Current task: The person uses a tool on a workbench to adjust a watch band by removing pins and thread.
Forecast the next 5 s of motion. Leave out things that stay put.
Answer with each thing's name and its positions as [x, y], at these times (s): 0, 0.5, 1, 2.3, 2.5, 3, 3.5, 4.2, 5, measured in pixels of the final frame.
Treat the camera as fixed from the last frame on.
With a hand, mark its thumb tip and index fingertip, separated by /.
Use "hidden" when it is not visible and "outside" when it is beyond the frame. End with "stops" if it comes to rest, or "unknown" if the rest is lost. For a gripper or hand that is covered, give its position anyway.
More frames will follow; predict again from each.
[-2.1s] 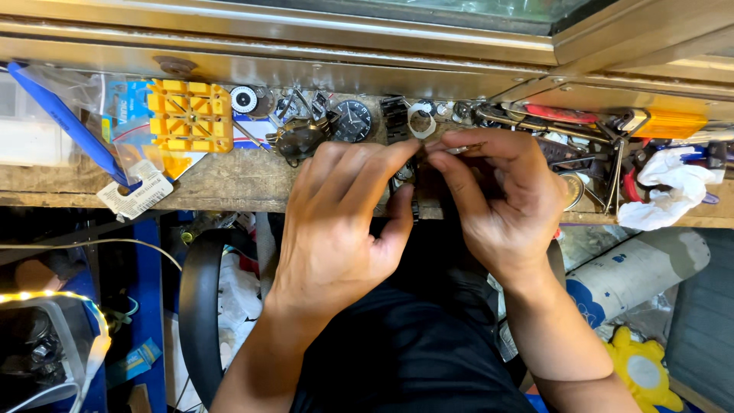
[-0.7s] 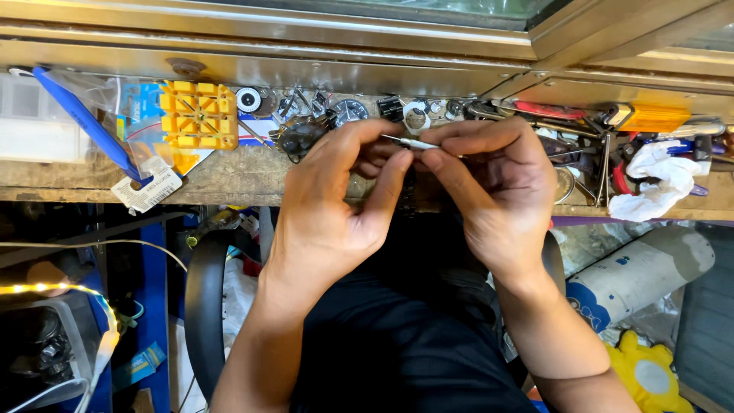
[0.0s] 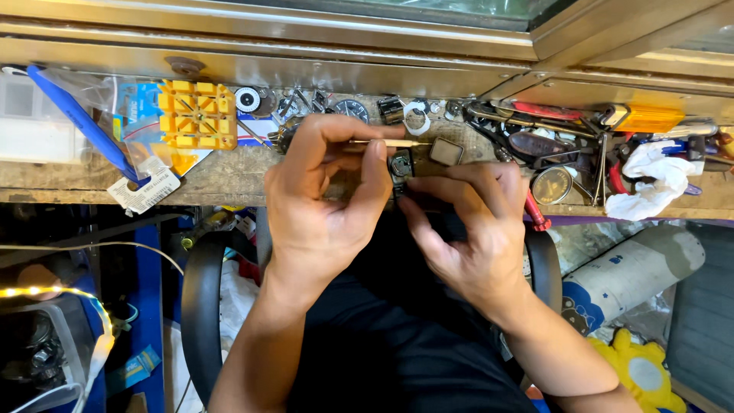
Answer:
slim silver pin tool: [392, 142] [412, 154] [414, 148] [422, 148] [423, 148] [422, 151] [422, 150] hidden hidden
left hand: [379, 146]/[376, 140] [405, 151]/[413, 132] [407, 147]/[421, 125] [416, 148]/[430, 137] [415, 150]/[428, 141] [413, 152]/[428, 143] [414, 150]/[429, 139] [411, 154]/[426, 142] [410, 154]/[426, 142]
right hand: [402, 198]/[415, 182] [405, 194]/[418, 183] [407, 195]/[419, 182] [430, 162]/[438, 153] [423, 162]/[434, 157] [426, 165]/[426, 163] [426, 157]/[434, 165] [424, 163]/[431, 166] [428, 167]/[426, 160]

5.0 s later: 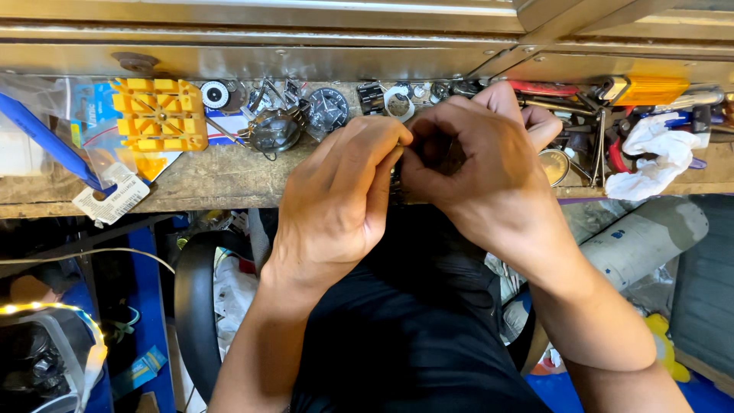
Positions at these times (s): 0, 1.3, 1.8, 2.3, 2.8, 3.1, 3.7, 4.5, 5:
slim silver pin tool: hidden hidden [394, 151] [390, 147] [391, 146] [393, 147] [392, 146] [383, 141] [371, 136]
left hand: [388, 149]/[405, 135] [387, 152]/[400, 135] [384, 148]/[397, 131] [382, 146]/[395, 133] [379, 148]/[395, 134] [382, 146]/[398, 133] [379, 146]/[397, 130] [374, 150]/[386, 128] [363, 145]/[372, 122]
right hand: [412, 159]/[410, 152] [406, 155]/[413, 150] [406, 161]/[410, 153] [402, 154]/[401, 148] [409, 154]/[404, 143] [411, 159]/[406, 147] [409, 161]/[404, 151] [441, 146]/[424, 129] [377, 206]/[415, 194]

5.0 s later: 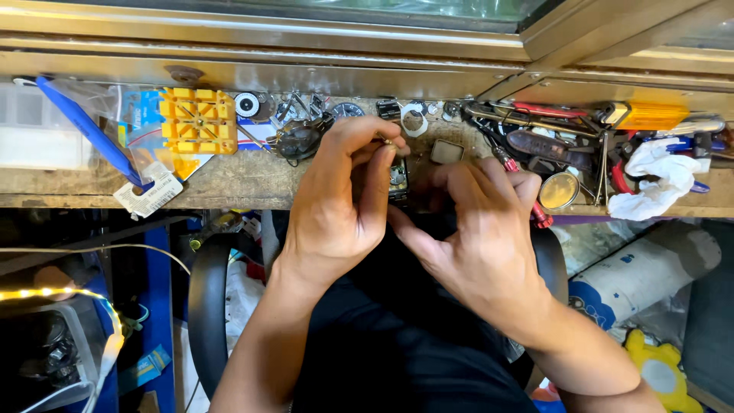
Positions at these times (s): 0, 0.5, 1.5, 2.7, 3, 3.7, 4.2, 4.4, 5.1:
slim silver pin tool: [389, 146] [353, 147] [356, 175] stops
rectangular watch case with metal link band: [397, 178] [406, 177] [433, 159] [430, 162] [434, 163] [438, 148] [457, 136] [460, 134] [481, 188]
black rectangular watch dial with movement: [397, 177] [406, 175] [429, 155] [423, 161] [415, 168] stops
left hand: [382, 152]/[392, 132] [352, 158]/[349, 140] [393, 226]/[400, 209] [402, 208]/[378, 169] [406, 201]/[379, 152] [382, 151]/[405, 121] [392, 130]/[420, 111] [405, 131]/[423, 104] [408, 189]/[428, 166]
right hand: [390, 212]/[427, 202] [406, 208]/[434, 190] [438, 190]/[459, 164] [440, 187]/[449, 165] [452, 176]/[453, 163] [461, 156]/[464, 147] [477, 159]/[498, 133] [480, 159]/[503, 135] [496, 203]/[521, 177]

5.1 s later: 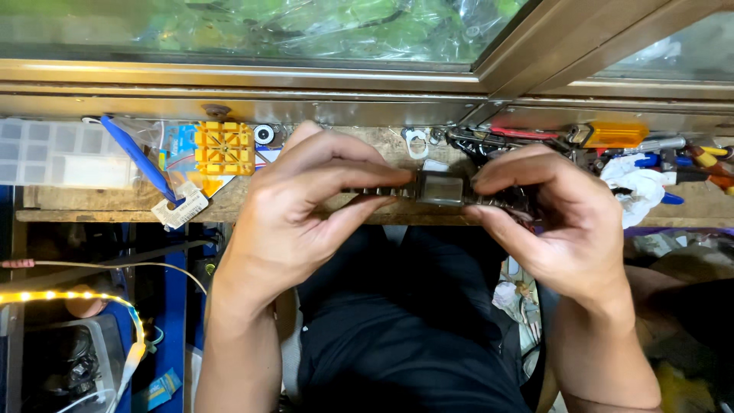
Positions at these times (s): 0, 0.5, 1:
rectangular watch case with metal link band: [440, 188] [437, 205] [433, 260]
left hand: [386, 193]/[403, 175] [379, 219]/[382, 196] [400, 249]/[412, 234]
right hand: [469, 210]/[489, 186] [471, 221]/[491, 192] [465, 302]/[474, 277]

